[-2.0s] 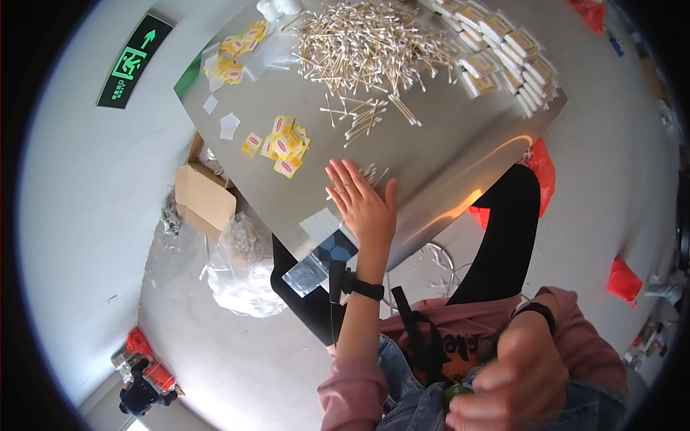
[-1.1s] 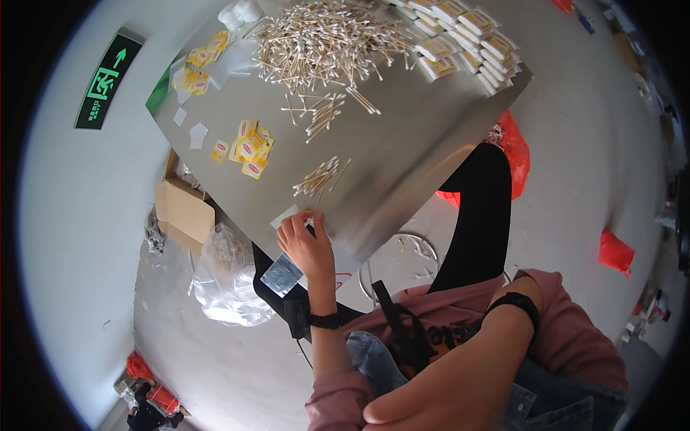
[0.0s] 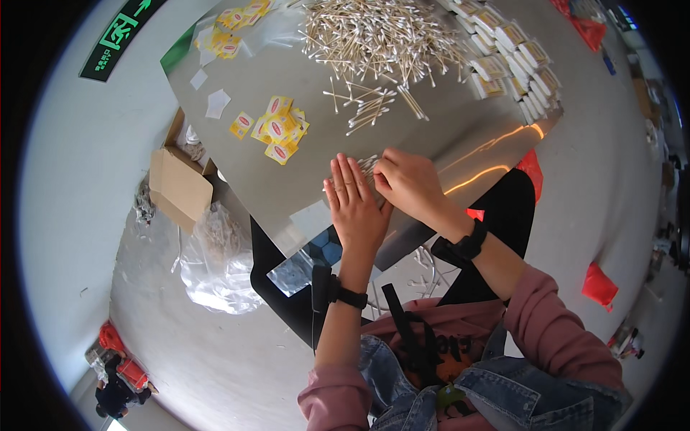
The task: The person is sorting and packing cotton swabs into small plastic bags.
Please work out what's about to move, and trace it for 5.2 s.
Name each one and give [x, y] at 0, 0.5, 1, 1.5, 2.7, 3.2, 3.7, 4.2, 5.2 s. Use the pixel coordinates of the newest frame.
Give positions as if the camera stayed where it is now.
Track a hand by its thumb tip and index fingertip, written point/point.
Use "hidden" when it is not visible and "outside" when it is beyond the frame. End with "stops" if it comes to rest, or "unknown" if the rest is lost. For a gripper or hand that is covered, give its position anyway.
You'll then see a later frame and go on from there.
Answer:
bunch of cotton swabs: [360, 171] [366, 185] [373, 200] [371, 188] [363, 178] [374, 183] [370, 178] [370, 178] [374, 186]
right hand: [379, 174]/[382, 173] [422, 159]/[430, 157] [453, 182]/[454, 163] [416, 193]/[412, 173] [383, 148]/[364, 132] [426, 160]/[408, 147] [428, 158]/[410, 149] [403, 138]/[379, 118] [468, 183]/[452, 173]

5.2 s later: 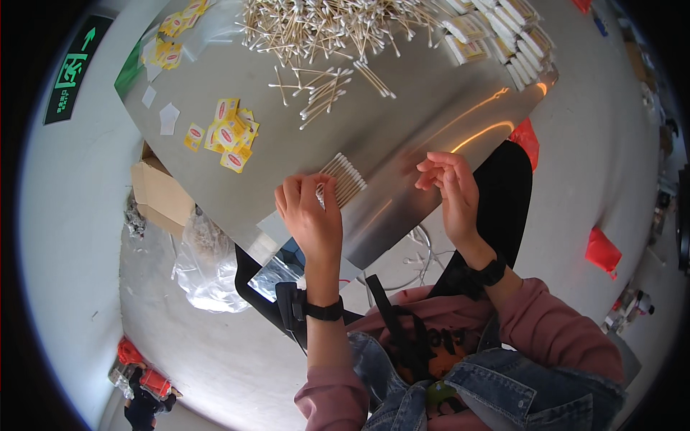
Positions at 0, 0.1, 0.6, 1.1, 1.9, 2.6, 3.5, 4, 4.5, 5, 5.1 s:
few cotton swabs: [373, 79] [373, 79] [373, 79] [373, 79] [373, 79] [373, 79] [373, 77] [339, 138] hidden hidden hidden
left hand: [330, 181]/[325, 181] [331, 180]/[326, 182] [329, 179]/[325, 178] [384, 226]/[382, 225] [314, 180]/[310, 180] [391, 249]/[392, 239] [317, 223]/[299, 200] [319, 227]/[305, 207] [289, 206]/[275, 171] [357, 198]/[302, 175] [382, 199]/[321, 172]
right hand: [448, 168]/[429, 156] [449, 173]/[431, 158] [433, 181]/[416, 169] [397, 222]/[385, 216] [509, 148]/[518, 127] [396, 244]/[392, 228] [386, 82]/[395, 76] [361, 121]/[358, 122] [347, 138]/[331, 120] [376, 151]/[369, 124] [390, 161]/[379, 145]

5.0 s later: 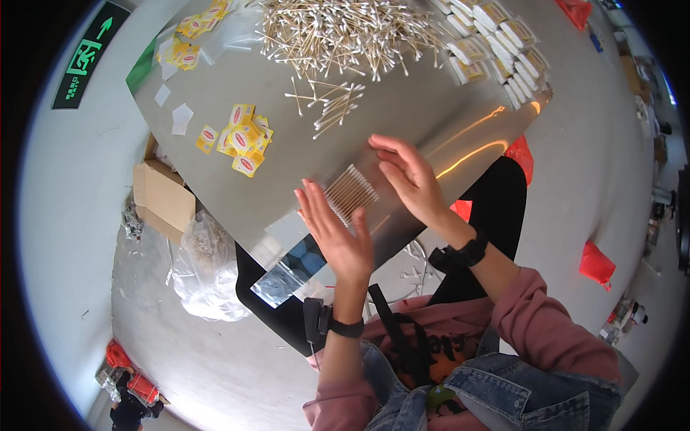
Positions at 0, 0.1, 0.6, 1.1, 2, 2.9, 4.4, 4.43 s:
left hand: [361, 208]/[308, 185] [383, 210]/[326, 183] unknown
right hand: [380, 165]/[374, 139] [392, 174]/[382, 159] [385, 197]/[382, 196] [382, 193]/[381, 193] [373, 182]/[371, 183] [365, 174]/[361, 174] [372, 166]/[357, 158] [372, 165]/[358, 157]

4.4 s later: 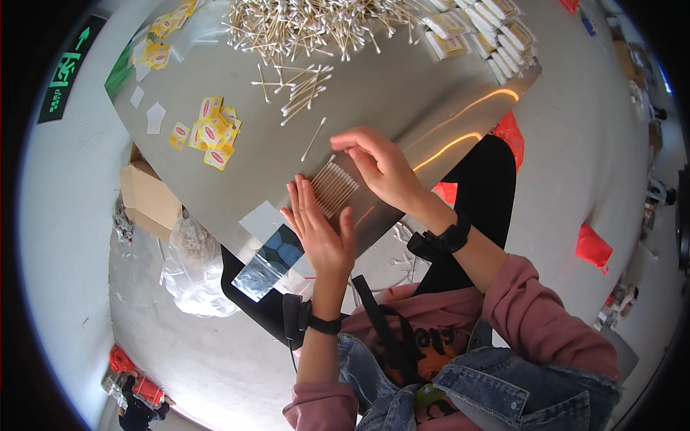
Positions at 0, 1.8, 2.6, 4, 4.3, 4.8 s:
bunch of cotton swabs: [332, 187] [296, 226] [276, 239] [284, 243] [282, 245] [278, 247]
small clear plastic bag: [256, 277] [256, 277] [256, 277] [268, 261] stops
left hand: [357, 205]/[304, 178] [254, 270]/[246, 232] [253, 264]/[246, 223] [290, 267]/[257, 246] [288, 267]/[261, 247] [291, 268]/[263, 245]
right hand: [349, 148]/[333, 140] [284, 204]/[263, 178] [272, 220]/[256, 192] [274, 219]/[251, 197] unknown

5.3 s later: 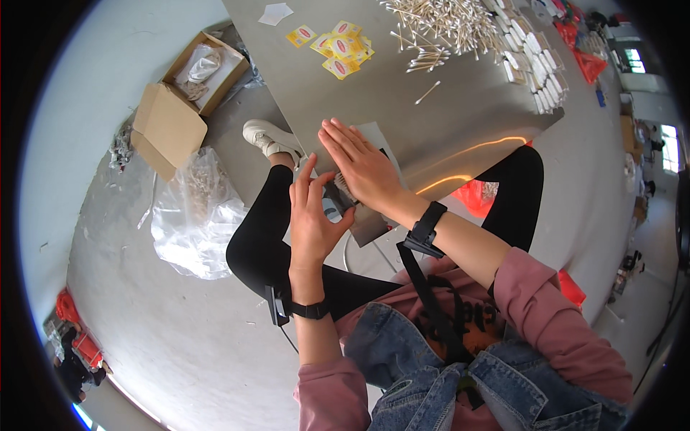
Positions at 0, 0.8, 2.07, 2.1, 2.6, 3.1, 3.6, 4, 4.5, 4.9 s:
left hand: [348, 210]/[334, 174] [349, 207]/[336, 171] [347, 199]/[335, 169] [347, 199]/[335, 169] [346, 200]/[335, 171] [346, 200]/[334, 170] [347, 199]/[334, 170] [348, 200]/[334, 170] [350, 201]/[334, 170] [305, 174]/[292, 168]
right hand: [338, 161]/[325, 130] [338, 162]/[325, 129] [352, 146]/[347, 119] [358, 142]/[356, 116] [391, 191]/[387, 184] [390, 191]/[385, 189] [392, 192]/[385, 188] [388, 191]/[381, 185] [385, 194]/[378, 188] [395, 159]/[385, 139]

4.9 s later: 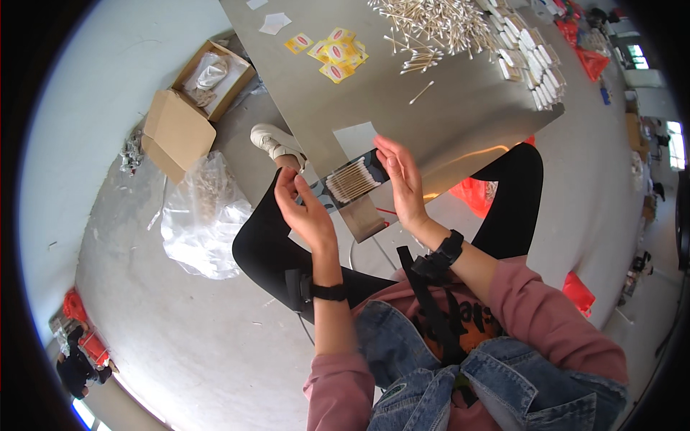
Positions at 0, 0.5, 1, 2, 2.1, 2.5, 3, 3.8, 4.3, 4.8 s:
small clear plastic bag: [322, 196] [320, 196] [307, 201] stops
single cotton swab: [422, 93] [422, 93] [422, 93] [422, 93] [422, 93] [422, 93] [422, 93] [420, 92] [407, 93] [432, 120]
left hand: [304, 175]/[292, 169] [317, 169]/[319, 189] [362, 188]/[332, 163] [392, 202]/[343, 171] unknown
right hand: [388, 158]/[379, 139] [349, 172]/[346, 139] [379, 161]/[379, 133] [353, 163]/[341, 156] [359, 157]/[350, 150] [369, 153]/[362, 148] [394, 135]/[392, 132] [444, 93]/[435, 85] [422, 97]/[419, 95] [426, 140]/[423, 142]

